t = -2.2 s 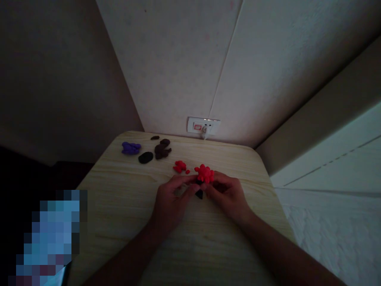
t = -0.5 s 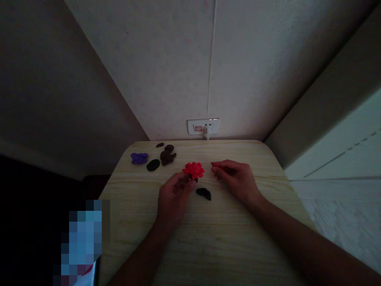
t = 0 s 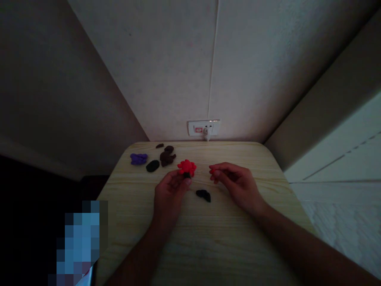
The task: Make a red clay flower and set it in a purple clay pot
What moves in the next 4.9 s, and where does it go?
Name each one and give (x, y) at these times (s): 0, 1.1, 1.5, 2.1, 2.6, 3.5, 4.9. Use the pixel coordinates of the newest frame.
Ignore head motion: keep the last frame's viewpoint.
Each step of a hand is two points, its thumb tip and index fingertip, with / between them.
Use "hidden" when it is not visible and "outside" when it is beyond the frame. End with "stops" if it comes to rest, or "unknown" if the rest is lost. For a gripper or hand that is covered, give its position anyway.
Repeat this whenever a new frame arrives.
red clay flower with dark stem: (187, 168) (187, 169) (188, 169) (188, 169) (189, 169) (193, 174) (188, 172)
small red clay petal: (212, 171) (210, 184) (208, 185) (208, 182) (207, 181) (201, 187) (196, 187)
left hand: (191, 178)/(185, 173) (193, 179)/(188, 172) (193, 179)/(188, 173) (193, 179)/(188, 173) (194, 180)/(189, 174) (201, 186)/(195, 174) (198, 184)/(194, 174)
right hand: (213, 172)/(209, 169) (208, 183)/(207, 184) (207, 187)/(208, 187) (205, 187)/(205, 185) (207, 186)/(202, 177) (201, 193)/(202, 188) (207, 180)/(211, 179)

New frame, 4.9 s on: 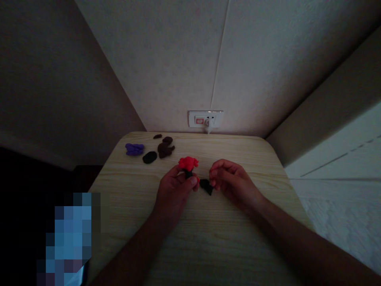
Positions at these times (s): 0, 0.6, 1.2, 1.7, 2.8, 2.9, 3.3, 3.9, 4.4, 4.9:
red clay flower with dark stem: (189, 164) (192, 165) (193, 165) (195, 166) (200, 170) (199, 169) (193, 166) stops
small red clay petal: (197, 180) (201, 180) (202, 179) (203, 180) hidden hidden (201, 183) (199, 182) (201, 181) (209, 179)
left hand: (199, 178)/(194, 167) (201, 178)/(196, 167) (202, 179)/(195, 166) (202, 180)/(196, 168) (206, 183)/(198, 173) (205, 182)/(197, 172) (201, 179)/(194, 169) stops
right hand: (209, 174)/(212, 173) (203, 184)/(202, 182) (202, 185)/(200, 181) (201, 188)/(204, 184) (204, 190)/(208, 193) (204, 190)/(208, 193) (205, 190)/(198, 189) (200, 187)/(200, 185) (204, 185)/(199, 183) (209, 185)/(207, 182)

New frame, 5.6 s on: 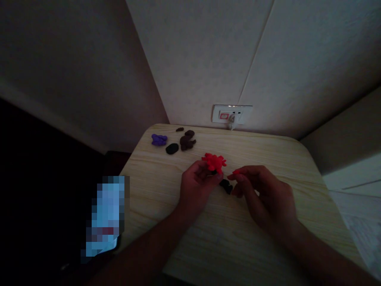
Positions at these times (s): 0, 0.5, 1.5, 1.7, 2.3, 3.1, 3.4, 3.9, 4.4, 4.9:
red clay flower with dark stem: (215, 164) (220, 166) (223, 169) (223, 170) (225, 170) (226, 172) (228, 175) (233, 177) (235, 179) (236, 179)
left hand: (226, 175)/(217, 164) (229, 179)/(220, 168) (231, 179)/(222, 170) (230, 179)/(222, 171) (231, 181)/(223, 172) (230, 182)/(225, 174) (231, 184)/(229, 176) (235, 187)/(234, 178) (234, 188)/(237, 181) (233, 187)/(237, 179)
right hand: (237, 178)/(236, 176) (235, 181)/(230, 177) (235, 180)/(232, 178) (235, 181)/(233, 179) (237, 182)/(235, 182) (237, 183)/(233, 166) (237, 184)/(234, 170) (237, 186)/(239, 173) (238, 188)/(239, 176) (237, 186)/(239, 176)

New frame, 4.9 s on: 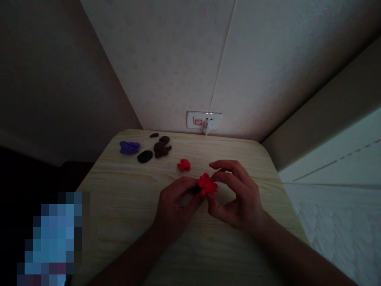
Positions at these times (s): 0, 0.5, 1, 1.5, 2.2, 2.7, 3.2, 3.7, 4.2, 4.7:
red clay flower with dark stem: (207, 185) (207, 184) (200, 177) (194, 164) (236, 150) (238, 150) (250, 145) (252, 148) stops
left hand: (206, 193)/(209, 185) (207, 193)/(208, 186) (202, 186)/(202, 179) (198, 173)/(197, 167) (238, 156)/(235, 154) (224, 160)/(219, 153) (211, 173)/(209, 170) stops
right hand: (209, 192)/(209, 182) (208, 193)/(210, 181) (216, 189)/(218, 166) (251, 153)/(245, 145) (234, 163)/(231, 157) (235, 158)/(233, 158) (247, 153)/(246, 153) stops

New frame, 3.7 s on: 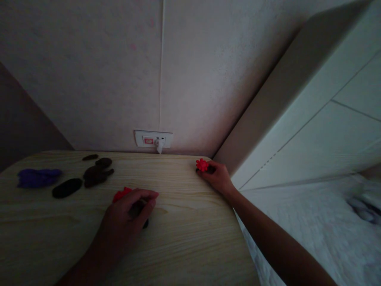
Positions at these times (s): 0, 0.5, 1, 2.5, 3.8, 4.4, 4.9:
red clay flower with dark stem: (202, 165) (203, 165) (203, 165) (203, 165) (185, 171) (193, 167) (192, 169)
right hand: (198, 171)/(199, 169) (198, 171)/(199, 169) (198, 171)/(199, 169) (199, 171)/(203, 157) (181, 174)/(186, 160) (189, 175)/(191, 161) (188, 175)/(191, 165)

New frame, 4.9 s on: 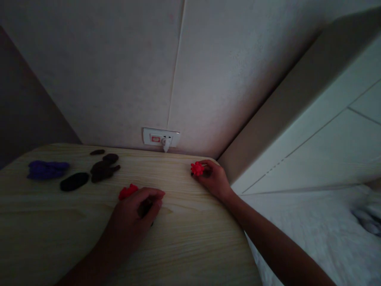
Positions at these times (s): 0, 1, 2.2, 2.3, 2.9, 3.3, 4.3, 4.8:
red clay flower with dark stem: (197, 169) (197, 169) (200, 170) (199, 172) (195, 177) (173, 189) (172, 182) (172, 184)
elongated black clay lump: (147, 211) (147, 211) (147, 211) (147, 211) (147, 211) (158, 198) stops
left hand: (161, 199)/(163, 197) (162, 199)/(163, 196) (153, 207)/(161, 193) (146, 213)/(159, 191) (151, 214)/(157, 199) (162, 200)/(162, 191) (162, 204)/(162, 188) (163, 204)/(164, 189)
right hand: (193, 176)/(196, 166) (193, 176)/(197, 166) (194, 178)/(198, 168) (194, 179)/(197, 172) (188, 185)/(191, 182) (161, 209)/(165, 196) (160, 200)/(161, 192) (160, 199)/(163, 192)

